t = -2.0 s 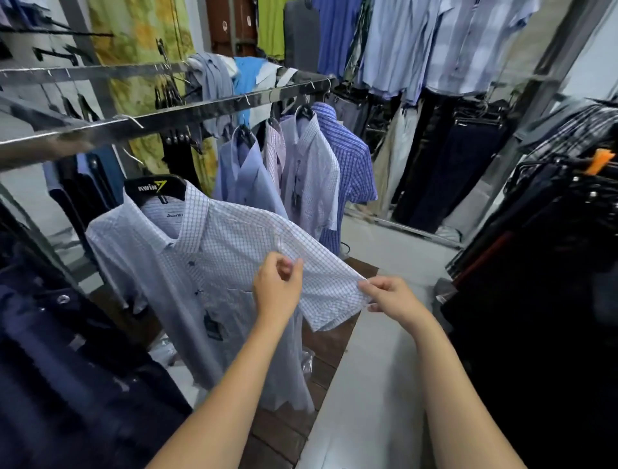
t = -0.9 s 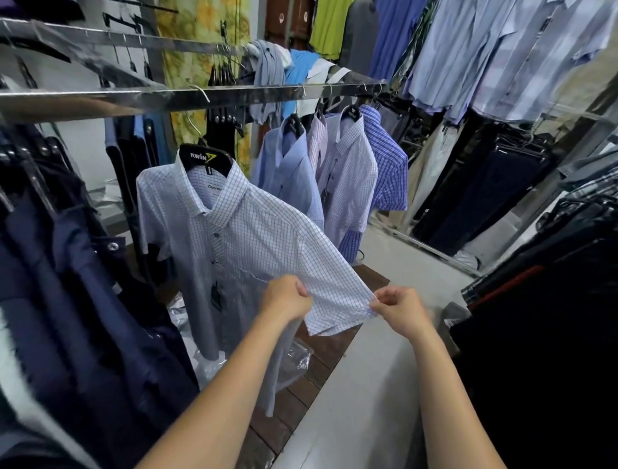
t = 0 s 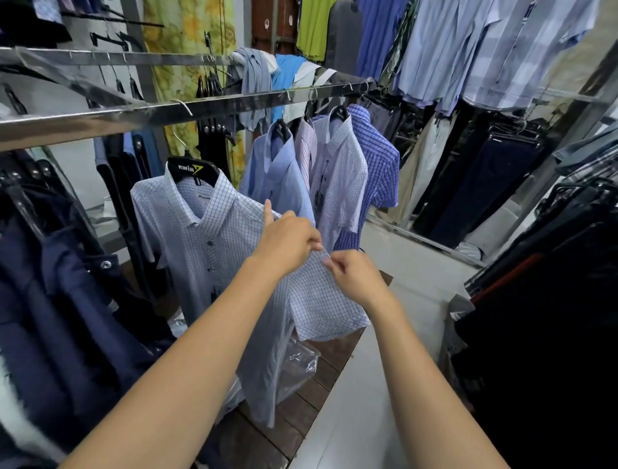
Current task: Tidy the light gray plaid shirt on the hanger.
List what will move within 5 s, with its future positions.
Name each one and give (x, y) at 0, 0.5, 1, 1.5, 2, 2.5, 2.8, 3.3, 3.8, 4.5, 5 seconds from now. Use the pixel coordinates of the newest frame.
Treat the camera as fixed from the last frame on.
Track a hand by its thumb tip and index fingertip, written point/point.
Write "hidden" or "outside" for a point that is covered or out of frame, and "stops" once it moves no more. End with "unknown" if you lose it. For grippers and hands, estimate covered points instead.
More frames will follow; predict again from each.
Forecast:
light gray plaid shirt on Kwin hanger: (232, 266) (220, 260) (230, 274) (236, 261) (282, 240) (290, 235) (281, 233) (293, 219) (296, 222) stops
left hand: (321, 239)/(319, 247) (319, 239)/(315, 233) (230, 191)/(230, 177) (183, 187)/(183, 181) (169, 185)/(163, 169) (195, 192)/(196, 187) (191, 206)/(189, 203) (168, 235)/(169, 227) (150, 269)/(156, 267) (139, 275)/(137, 285) (146, 280)/(144, 287)
right hand: (323, 259)/(339, 278) (343, 275)/(342, 285) (229, 193)/(234, 188) (223, 181)/(220, 177) (271, 161)/(265, 158) (279, 160)/(267, 148) (256, 160)/(238, 148) (170, 207)/(161, 202) (164, 211)/(165, 212) (178, 204)/(180, 206) (189, 201)/(184, 204)

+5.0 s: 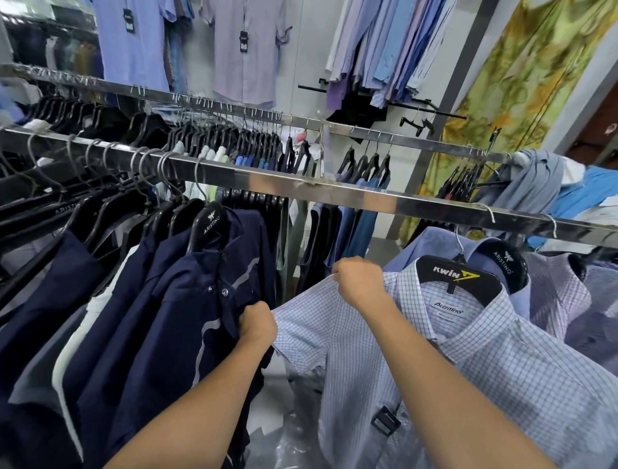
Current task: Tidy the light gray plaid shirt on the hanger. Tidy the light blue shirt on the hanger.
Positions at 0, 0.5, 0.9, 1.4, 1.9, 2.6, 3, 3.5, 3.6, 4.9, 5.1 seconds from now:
light gray plaid shirt on Kwin hanger: (454, 392) (451, 400) (396, 382) (378, 373) (351, 354) (353, 347) (349, 342) (355, 338) (359, 343) (426, 304) (419, 305)
light blue shirt on hanger: (488, 266) (488, 266) (488, 266) (488, 266) (488, 266) (488, 266) (443, 365) (409, 354) (391, 366) (368, 366) (366, 364)
left hand: (268, 317)/(264, 321) (342, 273)/(337, 280) (382, 263)/(377, 280) (398, 255)/(397, 269) (409, 266)/(385, 252) (409, 252)/(387, 258) (387, 266)/(368, 261) (398, 252)/(380, 254) (406, 254)/(388, 259) (377, 279)/(391, 270) (378, 271)/(370, 248)
right hand: (344, 276)/(339, 276) (362, 269)/(355, 264) (405, 277)/(400, 269) (412, 293)/(436, 266) (372, 295)/(373, 275) (410, 282)/(411, 267) (477, 318)/(487, 302) (413, 306)/(411, 278) (395, 314)/(390, 285) (417, 325)/(425, 317) (408, 324)/(425, 326)

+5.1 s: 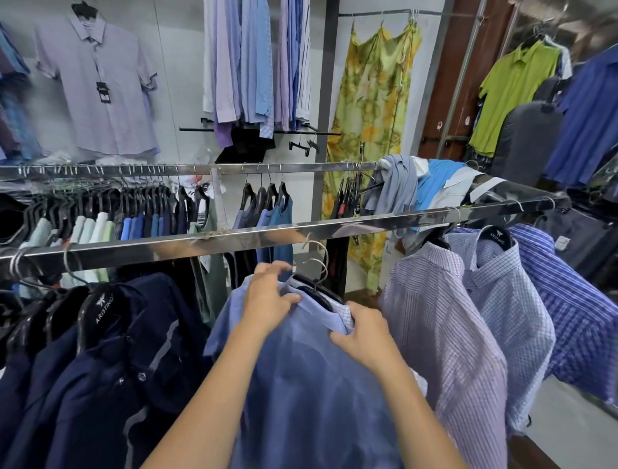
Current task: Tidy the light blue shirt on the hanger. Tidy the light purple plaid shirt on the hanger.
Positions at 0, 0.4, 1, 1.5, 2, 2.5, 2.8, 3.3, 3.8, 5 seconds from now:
light gray plaid shirt on Kwin hanger: (340, 312) (340, 309) (374, 364) (338, 380) (321, 383) (325, 386) (306, 395) (315, 367) (275, 411) (275, 411)
light blue shirt on hanger: (309, 387) (305, 393) (302, 391) (277, 392) (298, 417) (297, 427) (267, 440) (492, 317) stops
light purple plaid shirt on hanger: (449, 338) (449, 338) (449, 338) (449, 338) (449, 338) (449, 338) (449, 338) (446, 370) (530, 358) (541, 334)
white checked shirt on Aristino hanger: (512, 314) (512, 314) (512, 314) (512, 314) (512, 314) (512, 314) (512, 314) (512, 314) (512, 314) (594, 317)
left hand: (298, 295)/(285, 277) (325, 292)/(325, 314) (336, 291)/(330, 286) (299, 295)/(290, 292) (276, 291)/(262, 308) (255, 286)/(257, 316) (271, 292)/(241, 290) (346, 290)/(342, 288) (421, 285)/(403, 276) (396, 295)/(381, 288)
right hand: (334, 334)/(348, 331) (324, 322)/(334, 318) (311, 302)/(325, 300) (330, 312)/(323, 288) (332, 314)/(325, 278) (337, 324)/(337, 279) (333, 312)/(342, 283) (401, 305)/(408, 281) (478, 286)/(485, 263) (507, 275)/(498, 266)

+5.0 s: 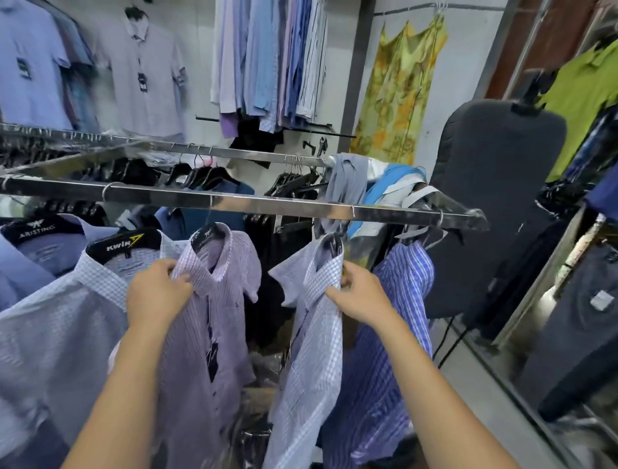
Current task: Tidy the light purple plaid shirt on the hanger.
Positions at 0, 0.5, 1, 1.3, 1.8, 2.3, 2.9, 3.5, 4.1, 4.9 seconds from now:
light purple plaid shirt on hanger: (203, 338) (279, 358) (292, 343) (292, 343) (292, 343) (292, 343) (292, 343) (292, 343) (292, 343) (268, 359)
white checked shirt on Aristino hanger: (309, 343) (356, 362) (377, 350) (349, 344) (350, 363) (330, 336) (320, 349) (346, 362) (357, 361) (335, 364)
dark blue plaid shirt on hanger: (386, 353) (386, 353) (386, 353) (386, 353) (386, 353) (386, 353) (386, 353) (416, 357) (421, 348) (430, 327)
left hand: (185, 277)/(177, 268) (243, 262)/(235, 249) (289, 261)/(285, 239) (288, 256)/(283, 235) (283, 285)/(286, 265) (303, 267)/(297, 278) (317, 277)/(312, 279) (330, 282)/(323, 281) (343, 274)/(331, 278) (212, 294)/(217, 279)
right hand: (328, 287)/(328, 276) (341, 294)/(350, 293) (342, 276)/(332, 268) (345, 262)/(335, 260) (344, 295)/(331, 293) (348, 246)/(339, 236) (379, 252)/(373, 246) (430, 275)/(432, 260) (433, 268)/(446, 247) (318, 289)/(319, 251)

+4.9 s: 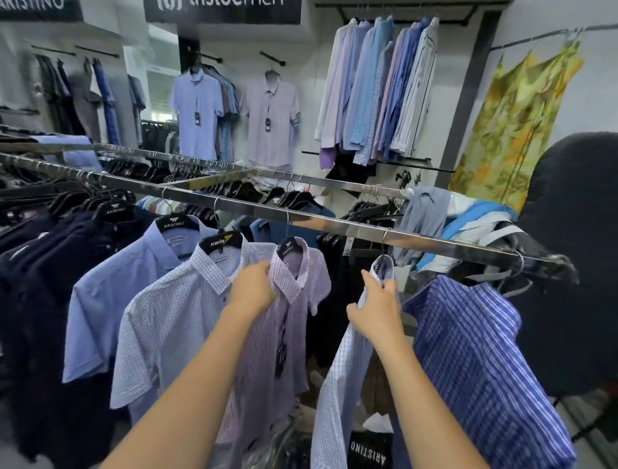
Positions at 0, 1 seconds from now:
light purple plaid shirt on hanger: (275, 334) (251, 298)
white checked shirt on Aristino hanger: (348, 372) (329, 363)
left hand: (265, 287)/(272, 277) (341, 274)/(333, 260)

